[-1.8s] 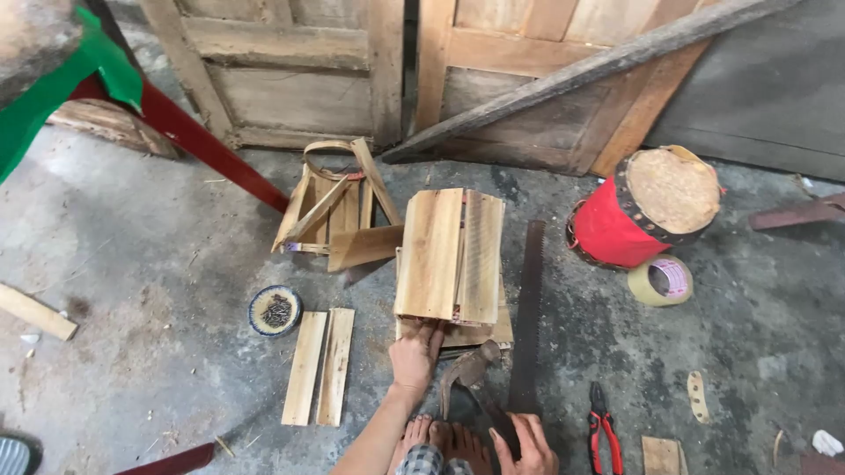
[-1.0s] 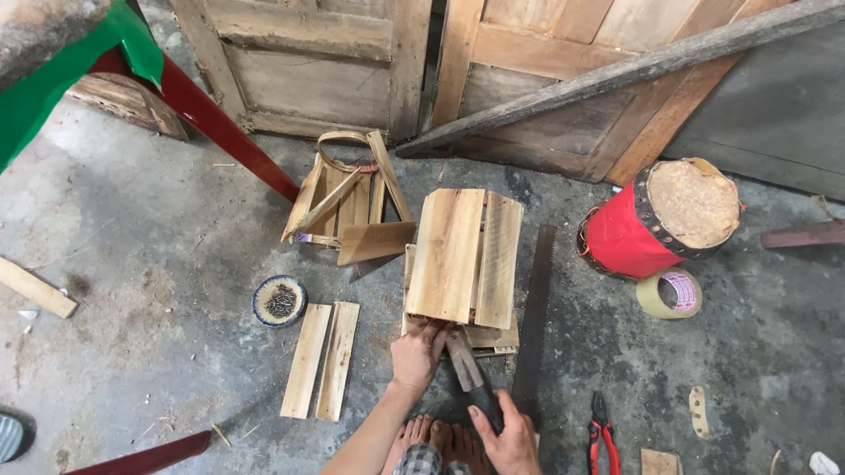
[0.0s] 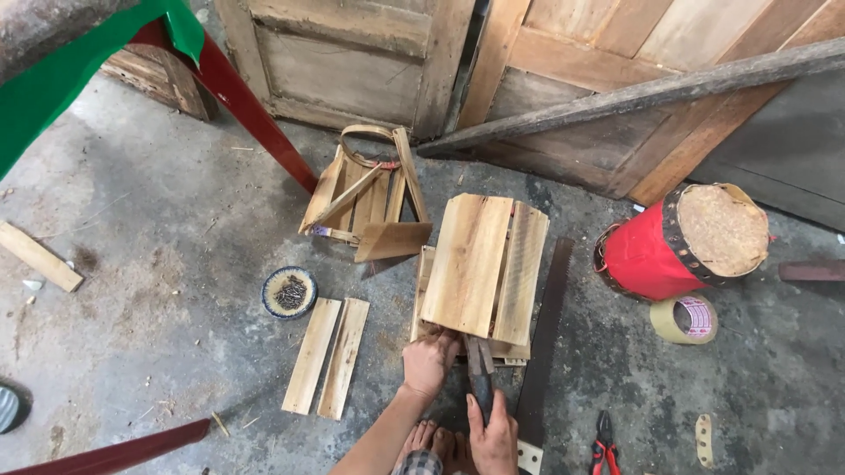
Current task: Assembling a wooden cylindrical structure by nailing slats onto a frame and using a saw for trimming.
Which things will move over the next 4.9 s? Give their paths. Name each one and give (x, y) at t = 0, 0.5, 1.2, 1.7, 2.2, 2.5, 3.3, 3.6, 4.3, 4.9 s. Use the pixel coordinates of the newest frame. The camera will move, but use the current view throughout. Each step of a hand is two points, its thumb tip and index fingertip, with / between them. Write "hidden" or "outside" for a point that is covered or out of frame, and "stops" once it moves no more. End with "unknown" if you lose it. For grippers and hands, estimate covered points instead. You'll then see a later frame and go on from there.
right hand: (471, 403)/(487, 397) (474, 401)/(484, 396) (479, 403)/(491, 394) (476, 403)/(487, 396) (472, 395)/(481, 390) (471, 393)/(481, 389) (474, 397)/(484, 393) (476, 400)/(486, 395) (469, 400)/(476, 399) (470, 419)/(483, 414)

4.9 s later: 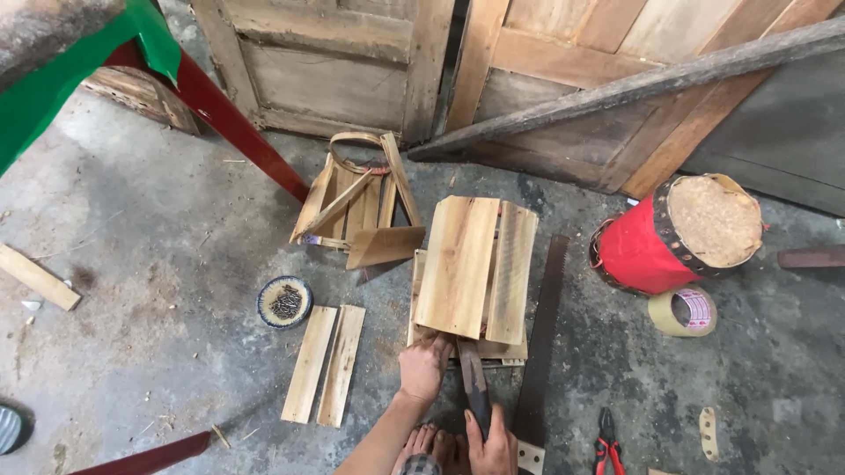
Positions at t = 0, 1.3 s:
left hand: (447, 346)/(446, 337) (435, 341)/(422, 331)

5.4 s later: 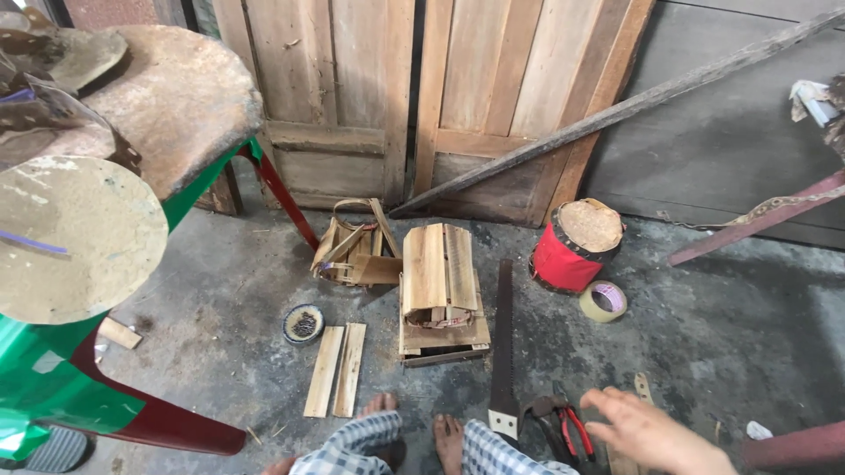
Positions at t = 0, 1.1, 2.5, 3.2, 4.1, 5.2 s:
wooden slat cylinder: (438, 273) (428, 291) (426, 275) stops
right hand: (591, 428)/(584, 409) (453, 255)/(469, 266) (462, 265)/(450, 276) (459, 267)/(460, 268) (462, 274)/(461, 276) (457, 266)/(464, 273)

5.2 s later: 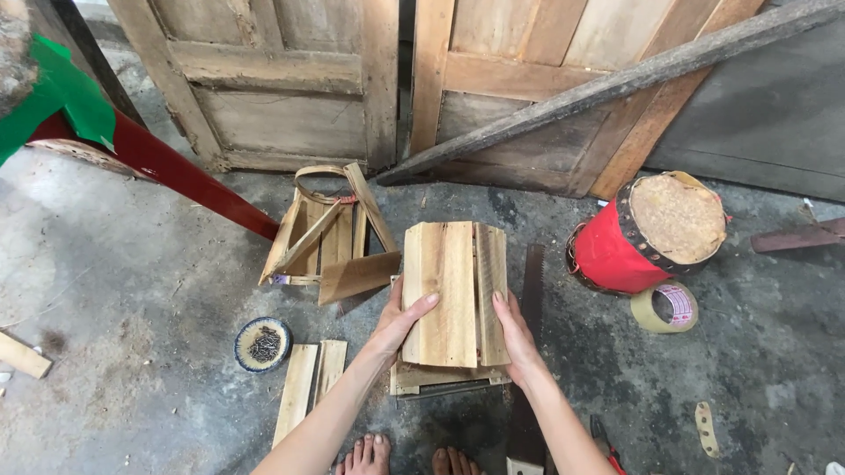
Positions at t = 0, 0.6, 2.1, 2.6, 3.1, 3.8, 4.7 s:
claw hammer with black handle: hidden hidden outside outside (483, 442) (479, 394) (482, 388)
right hand: (497, 290)/(502, 285) (497, 294)/(502, 287) (416, 448)/(420, 447) (434, 454)/(451, 447) (478, 472)/(483, 449) (484, 406)/(487, 386) (484, 399)/(486, 378)

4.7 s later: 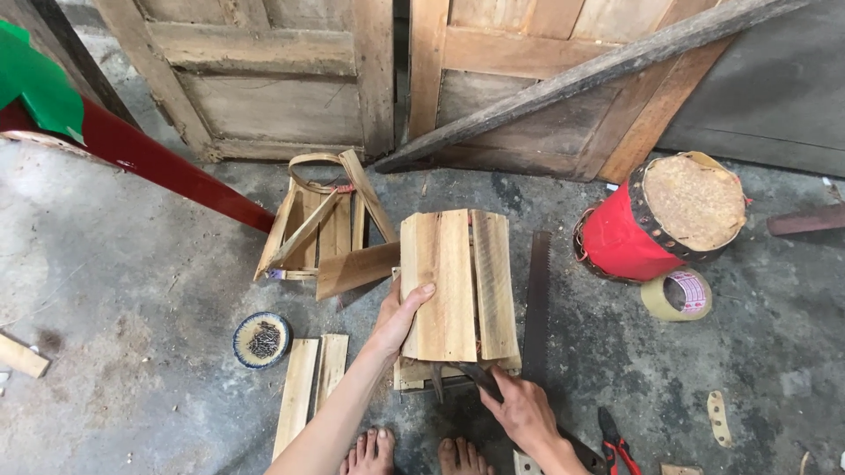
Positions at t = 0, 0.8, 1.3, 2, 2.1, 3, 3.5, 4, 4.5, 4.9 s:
claw hammer with black handle: (485, 381) (485, 385) (496, 415) (491, 375) (489, 374) (487, 372) (484, 378) (486, 375) (483, 379) (528, 444)
right hand: (487, 393)/(489, 372) (489, 399)/(493, 376) (502, 431)/(504, 406) (497, 390)/(499, 369) (494, 388)/(494, 361) (490, 384)/(489, 364) (487, 388)/(485, 366) (491, 387)/(489, 360) (484, 390)/(484, 363) (474, 446)/(479, 436)

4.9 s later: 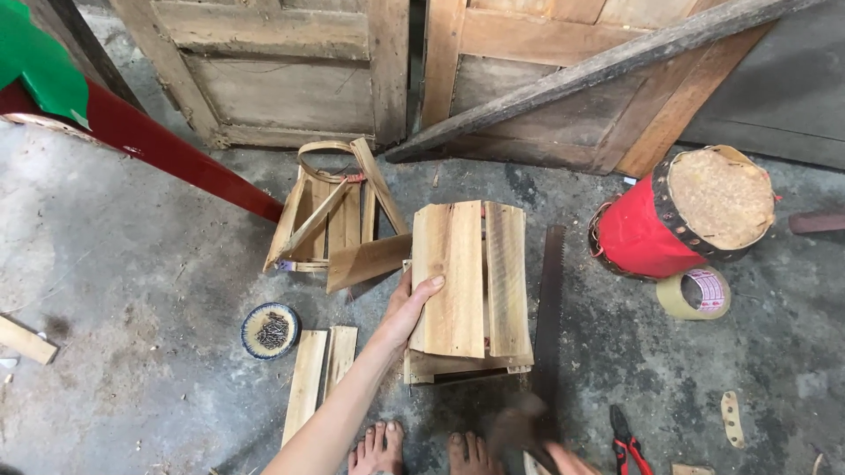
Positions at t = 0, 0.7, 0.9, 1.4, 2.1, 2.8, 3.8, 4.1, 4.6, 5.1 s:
wooden slat cylinder: (469, 280) (461, 273) (459, 269) (456, 268) (456, 267) (454, 268) (458, 281) (456, 289) (455, 306) (454, 307)
claw hammer with black handle: (532, 442) (573, 464) (591, 473) (591, 473) (591, 473) hidden hidden hidden hidden hidden
left hand: (439, 283)/(422, 266) (425, 270)/(423, 268) (419, 262)/(422, 269) (410, 256)/(418, 262) (409, 256)/(413, 260) (410, 259)/(412, 263) (395, 241)/(419, 271) (393, 245)/(424, 279) (393, 267)/(433, 283) (392, 272)/(416, 291)
right hand: (477, 442)/(482, 432) (531, 396)/(523, 368) (483, 371)/(471, 352) (473, 356)/(467, 348) (474, 354)/(472, 347) (535, 319)/(515, 305) (532, 268)/(516, 253) (544, 264)/(514, 251) (540, 285)/(518, 263) (537, 302)/(524, 269)

